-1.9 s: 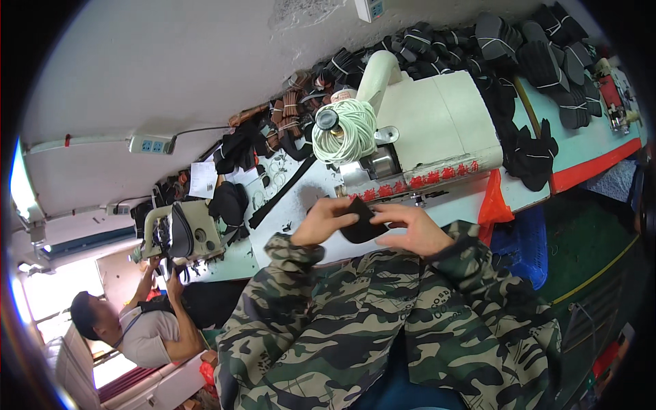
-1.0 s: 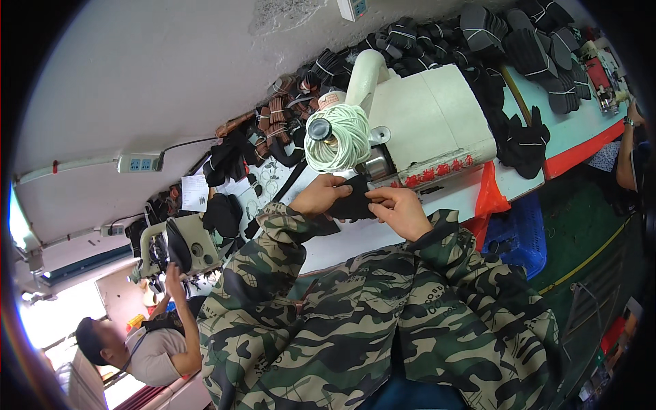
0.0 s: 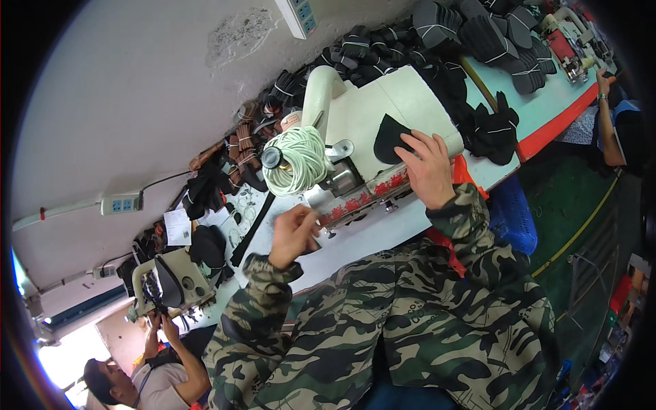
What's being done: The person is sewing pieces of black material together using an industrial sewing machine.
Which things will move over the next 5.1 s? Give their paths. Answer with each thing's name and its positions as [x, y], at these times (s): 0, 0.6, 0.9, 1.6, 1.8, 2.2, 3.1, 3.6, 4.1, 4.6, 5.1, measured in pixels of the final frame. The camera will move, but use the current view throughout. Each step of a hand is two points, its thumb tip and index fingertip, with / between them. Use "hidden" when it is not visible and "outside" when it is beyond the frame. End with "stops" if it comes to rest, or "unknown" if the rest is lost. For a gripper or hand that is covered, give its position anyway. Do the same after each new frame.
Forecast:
black rounded fabric piece: [391, 140] [388, 146] [393, 149] [332, 220] [340, 209] [357, 202] [335, 213] [382, 134] stops
black rounded fabric piece: hidden [296, 238] [296, 238] [296, 238] [296, 238] [296, 238] [296, 238] [296, 238] [296, 238] [296, 238] [322, 256]
left hand: [314, 213]/[317, 220] [292, 235]/[282, 223] [332, 233]/[326, 215] [323, 209]/[324, 217] [328, 194]/[327, 203] [339, 206]/[344, 214] [325, 194]/[322, 203] [298, 171]/[293, 164] unknown
right hand: [413, 161]/[402, 149] [402, 176]/[398, 157] [391, 188]/[388, 176] [348, 211]/[348, 212] [354, 205]/[354, 209] [385, 212]/[369, 201] [351, 207]/[352, 207] [407, 155]/[400, 146] [341, 211]/[327, 192] [363, 222]/[352, 206] [355, 250]/[347, 242]

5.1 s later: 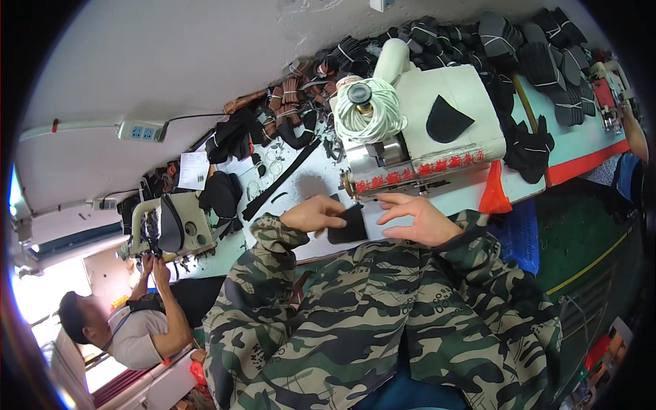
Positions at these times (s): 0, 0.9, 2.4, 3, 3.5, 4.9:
black rounded fabric piece: [348, 225] [363, 188] [385, 182] [456, 114] stops
black rounded fabric piece: hidden [335, 216] [335, 216] [335, 216] [334, 228] [376, 186]
left hand: [337, 226]/[339, 225] [355, 177]/[362, 185] [366, 165]/[371, 170] [323, 208]/[316, 201] [329, 227]/[327, 221] [365, 163]/[367, 167]
right hand: [387, 227]/[382, 217] [382, 192]/[378, 180] [413, 191]/[409, 191] [469, 138]/[464, 123] [385, 214]/[383, 205] [418, 189]/[414, 190]

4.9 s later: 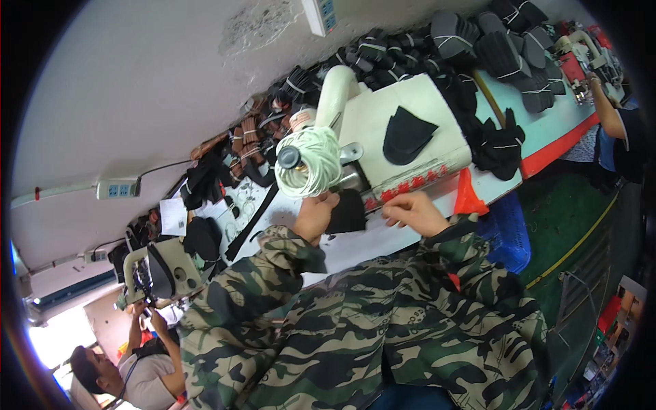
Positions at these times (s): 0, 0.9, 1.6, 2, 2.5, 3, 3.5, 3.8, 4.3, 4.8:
black rounded fabric piece: [346, 212] [341, 212] [407, 126] [419, 130] [419, 130] [419, 130] [419, 130] [419, 130] [419, 130] hidden
black rounded fabric piece: hidden [315, 259] [315, 259] [318, 255] [334, 231] [333, 218] [332, 219] [333, 219] [349, 214] [415, 128]
left hand: [332, 192]/[335, 196] [329, 203]/[334, 210] [301, 229]/[293, 223] [308, 254]/[302, 248] [329, 222]/[332, 224] [328, 208]/[331, 217] [328, 211]/[331, 217] [329, 212]/[332, 218] [337, 197]/[341, 202] [341, 215]/[341, 222]
right hand: [386, 210]/[383, 212] [350, 214]/[352, 214] [428, 145]/[421, 131] [302, 188]/[314, 152] [356, 226]/[350, 216] [348, 215]/[345, 204] [348, 218]/[344, 206] [350, 219]/[345, 207] [388, 209]/[386, 213] [432, 151]/[426, 138]

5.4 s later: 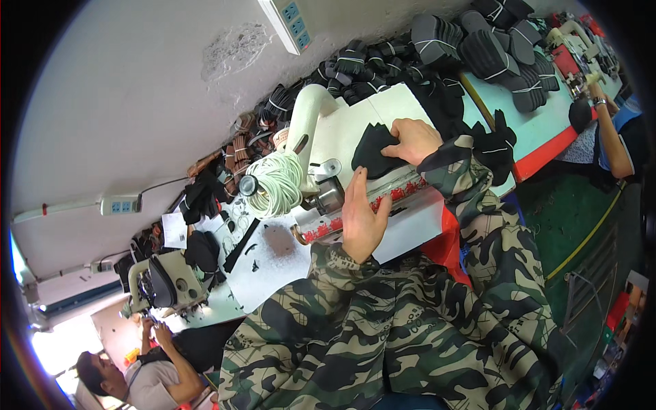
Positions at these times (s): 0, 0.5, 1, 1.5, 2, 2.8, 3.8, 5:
stack of black rounded fabric pieces: [377, 150] [402, 161] [429, 172] [462, 177] [431, 225] [325, 237] [322, 270] [265, 257]
left hand: [383, 198]/[360, 171] [382, 190]/[357, 172] [418, 182]/[411, 165] [416, 163]/[438, 160] [419, 216]/[428, 212] [330, 249]/[327, 239] [252, 214]/[252, 212] [258, 255]/[254, 245]
right hand: [387, 151]/[400, 136] [409, 165]/[407, 159] [441, 172]/[434, 159] [473, 181]/[467, 161] [456, 217]/[450, 201] [353, 246]/[354, 227] [321, 280]/[319, 267] [264, 263]/[260, 254]

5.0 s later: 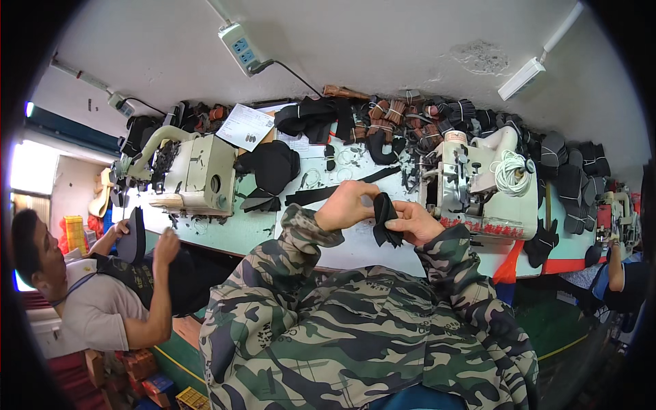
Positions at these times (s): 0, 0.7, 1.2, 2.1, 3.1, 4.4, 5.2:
stack of black rounded fabric pieces: [385, 219] [410, 202] [414, 181] hidden hidden hidden hidden
white rubber band: hidden [413, 209] [416, 183] hidden hidden hidden hidden
small bundle of black oblong pieces: hidden hidden hidden hidden hidden [541, 192] [546, 219]
left hand: [378, 213]/[377, 200] [402, 226]/[401, 230] [400, 205]/[401, 191] [337, 104]/[332, 92] [380, 224]/[377, 221] [382, 235]/[369, 234] [530, 210]/[525, 209]
right hand: [387, 225]/[379, 212] [405, 205]/[408, 200] [411, 182]/[418, 176] [439, 239]/[441, 230] [496, 271]/[495, 266] [525, 192]/[532, 191] [532, 223]/[528, 220]

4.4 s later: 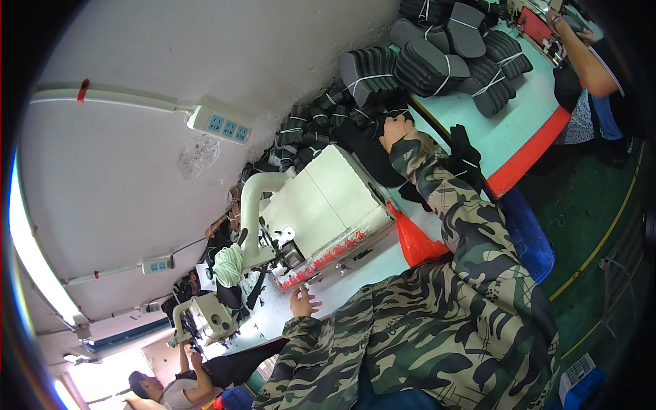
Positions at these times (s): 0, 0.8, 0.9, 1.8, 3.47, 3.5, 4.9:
small bundle of black oblong pieces: [387, 125] [319, 224] [324, 239] [295, 283] [250, 299] stops
large bundle of black fabric pieces: [371, 154] [371, 154] [371, 154] [318, 149] [293, 298] [294, 299] [290, 286]
white rubber band: hidden hidden hidden [317, 114] [278, 283] [284, 283] hidden
left hand: [303, 288]/[303, 289] [320, 217]/[332, 208] [317, 224]/[330, 221] [302, 273]/[308, 264] [268, 283]/[268, 283] [266, 277]/[267, 278] [277, 289]/[283, 284]
right hand: [383, 139]/[392, 125] [364, 200]/[364, 197] [387, 125]/[396, 121] [320, 124]/[329, 97] [287, 306]/[284, 293] [289, 308]/[286, 295] [282, 299]/[282, 284]

